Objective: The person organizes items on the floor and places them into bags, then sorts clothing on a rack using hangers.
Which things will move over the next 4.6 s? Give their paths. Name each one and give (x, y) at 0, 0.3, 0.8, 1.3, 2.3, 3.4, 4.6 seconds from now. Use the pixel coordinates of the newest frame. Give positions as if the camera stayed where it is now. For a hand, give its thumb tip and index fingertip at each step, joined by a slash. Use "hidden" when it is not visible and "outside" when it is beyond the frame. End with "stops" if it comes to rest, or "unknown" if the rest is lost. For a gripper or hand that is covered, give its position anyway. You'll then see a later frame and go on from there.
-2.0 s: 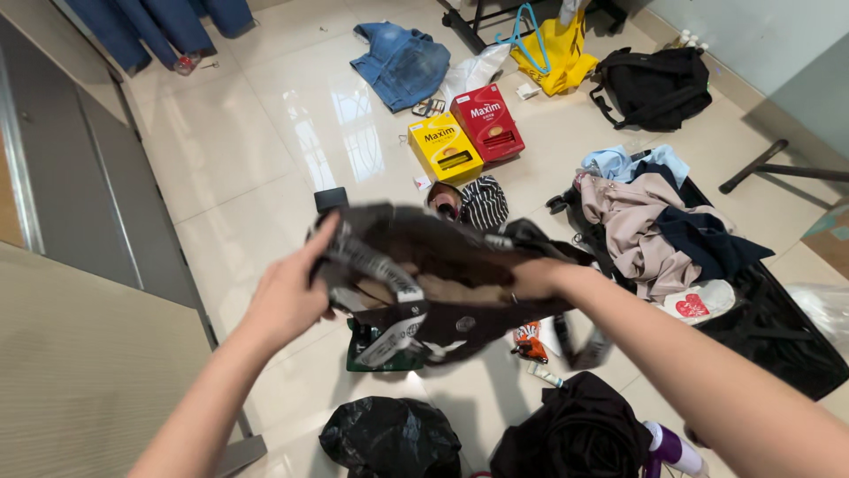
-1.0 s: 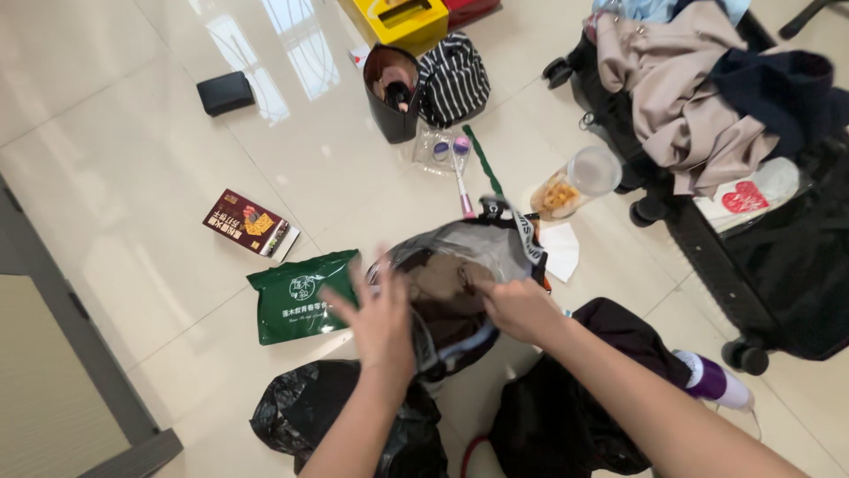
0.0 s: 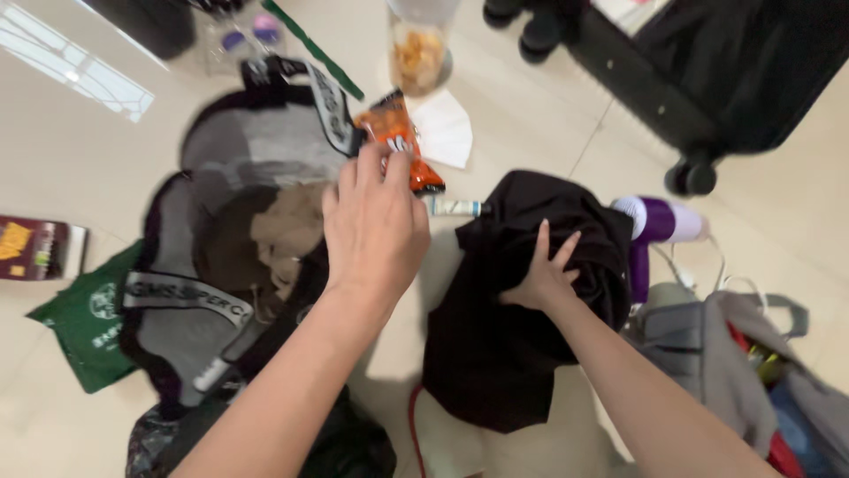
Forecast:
black tote bag with lettered straps: (239, 239) (239, 239) (255, 259) outside (160, 387) (211, 251) (257, 266)
dark maroon-black garment: (524, 299) (540, 314) (599, 298) outside hidden (197, 319) (157, 440)
left hand: (410, 203)/(405, 164) (401, 221)/(408, 190) (195, 366)/(116, 292) unknown
right hand: (494, 298)/(548, 217) (541, 304)/(548, 262) (733, 222)/(708, 223) unknown

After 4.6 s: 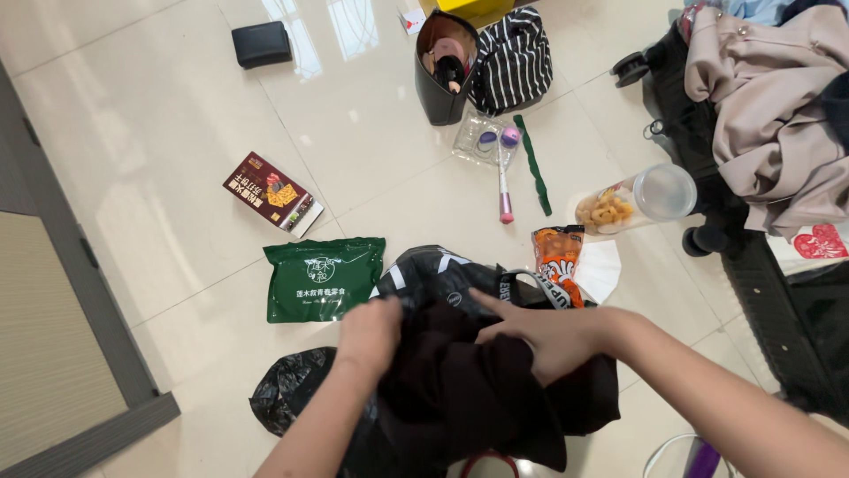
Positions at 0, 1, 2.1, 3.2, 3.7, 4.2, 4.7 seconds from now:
black tote bag with lettered straps: (444, 292) (487, 337) (426, 325) hidden hidden hidden hidden
dark maroon-black garment: (491, 392) (476, 344) outside stops
black plastic bag: (312, 398) (312, 398) (312, 398) (312, 398) outside outside hidden
left hand: (389, 323)/(389, 321) (365, 362)/(366, 345) (340, 303)/(334, 315) outside outside outside unknown
right hand: (541, 390)/(476, 350) (517, 293)/(518, 293) (571, 275)/(548, 265) (191, 409)/(208, 347) (427, 430)/(415, 416) outside/(486, 444) outside

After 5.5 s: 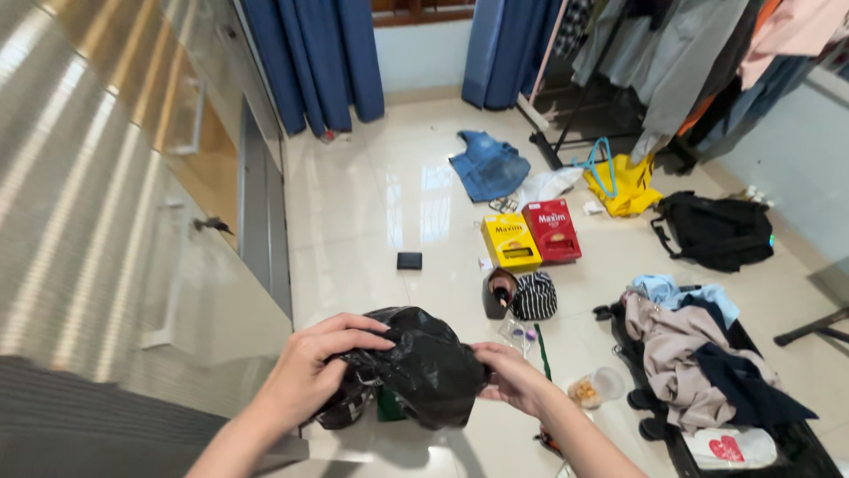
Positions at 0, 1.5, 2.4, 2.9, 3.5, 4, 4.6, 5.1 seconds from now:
black plastic bag: (418, 365) (569, 273) (578, 251) (613, 238) (632, 225) (608, 278) (670, 288) (690, 311)
left hand: (337, 361)/(385, 338) (543, 216)/(518, 217) (512, 304)/(465, 240) (536, 294)/(506, 280) (443, 218)/(439, 219) (418, 254)/(416, 205) (652, 225)/(652, 221) (611, 346)/(660, 248)
right hand: (474, 356)/(465, 352) (831, 366)/(788, 353) (820, 218)/(790, 200) outside outside outside outside outside

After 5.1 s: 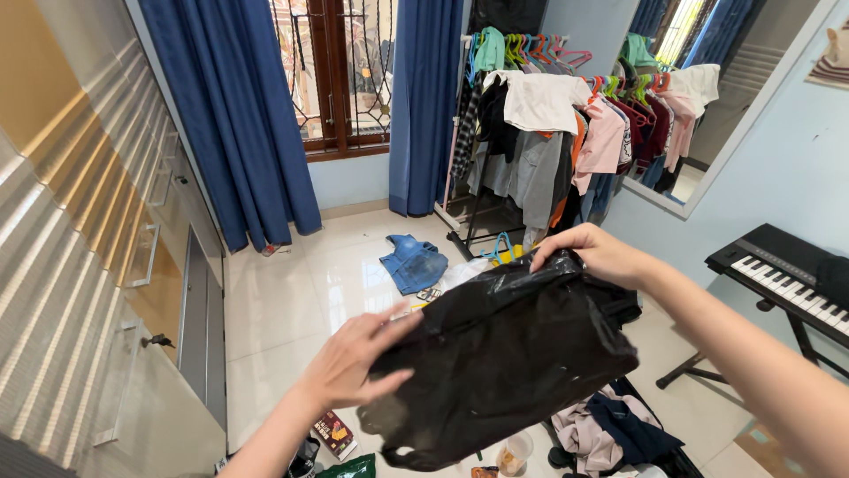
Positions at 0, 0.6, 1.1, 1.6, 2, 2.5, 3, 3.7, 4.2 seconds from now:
black plastic bag: (501, 358) (482, 357) (443, 370) (439, 388) (457, 344) (472, 338) (376, 361) (404, 387) (433, 384)
left hand: (407, 374)/(417, 313) (444, 327)/(445, 322) (416, 334)/(422, 319) (393, 364)/(396, 338) (371, 349)/(377, 329) (351, 345)/(388, 305) (353, 340)/(394, 321) (347, 386)/(354, 310) (428, 345)/(460, 314)
right hand: (558, 269)/(536, 270) (573, 276)/(536, 232) (539, 291)/(507, 251) (554, 269)/(525, 283) (540, 268)/(536, 254) (572, 270)/(561, 269) (519, 295)/(503, 242) (476, 311)/(446, 291) (506, 306)/(470, 297)

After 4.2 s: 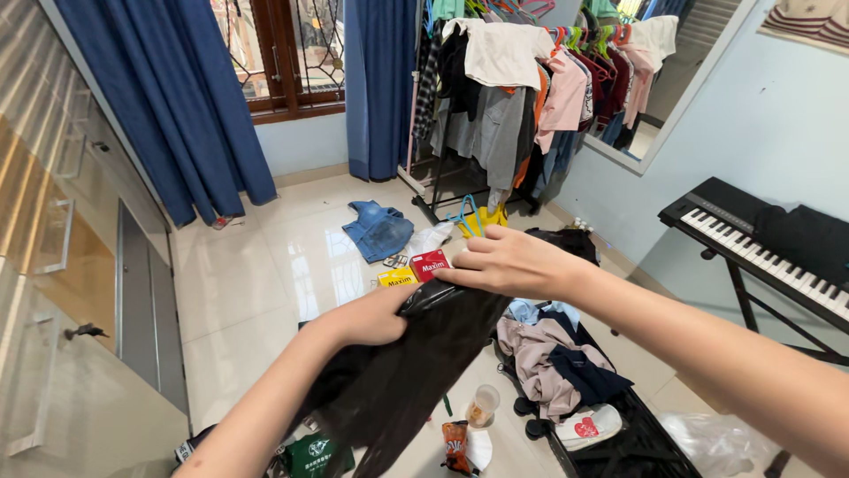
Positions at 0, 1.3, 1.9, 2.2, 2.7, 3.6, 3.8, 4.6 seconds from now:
black plastic bag: (405, 365) (409, 367) (408, 391) (411, 390) (418, 406) (485, 368) (459, 373) (528, 359)
left hand: (398, 323)/(430, 287) (368, 353)/(378, 326) (336, 376)/(350, 363) (320, 378)/(346, 359) (317, 400)/(339, 379) (489, 340)/(494, 332) (472, 334)/(474, 322) (430, 409)/(443, 383)
right hand: (478, 278)/(440, 271) (494, 321)/(471, 318) (539, 334)/(512, 316) (558, 326)/(531, 306) (574, 334)/(559, 322) (537, 254)/(511, 240) (532, 266)/(495, 262) (623, 273)/(597, 276)

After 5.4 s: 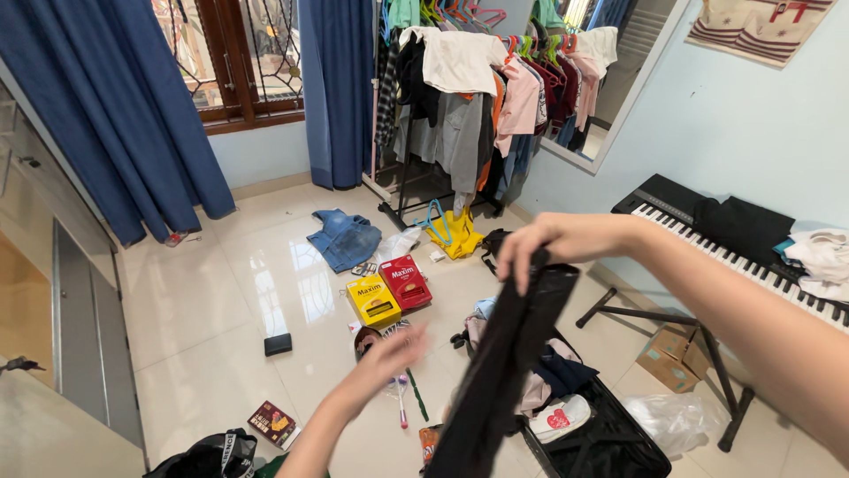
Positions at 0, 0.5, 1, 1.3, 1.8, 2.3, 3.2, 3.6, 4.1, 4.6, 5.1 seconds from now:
black plastic bag: (504, 365) (434, 350) (422, 360) (440, 381) (433, 372) (432, 386) (450, 369) (475, 379) (464, 370) (473, 376) (451, 369)
left hand: (417, 350)/(424, 335) (466, 299)/(471, 298) (453, 310)/(447, 296) (444, 380)/(463, 364) (482, 334)/(483, 323) (461, 319)/(479, 312) (455, 298)/(457, 284) (448, 287)/(457, 288) (447, 281)/(441, 270) (430, 278)/(441, 277) (422, 288)/(434, 282)
right hand: (537, 274)/(525, 291) (507, 268)/(462, 223) (480, 294)/(449, 265) (509, 287)/(489, 291) (508, 301)/(481, 297) (496, 296)/(475, 294) (472, 298)/(457, 290) (493, 280)/(455, 268) (455, 288)/(442, 280) (457, 290)/(433, 270) (464, 310)/(425, 281)

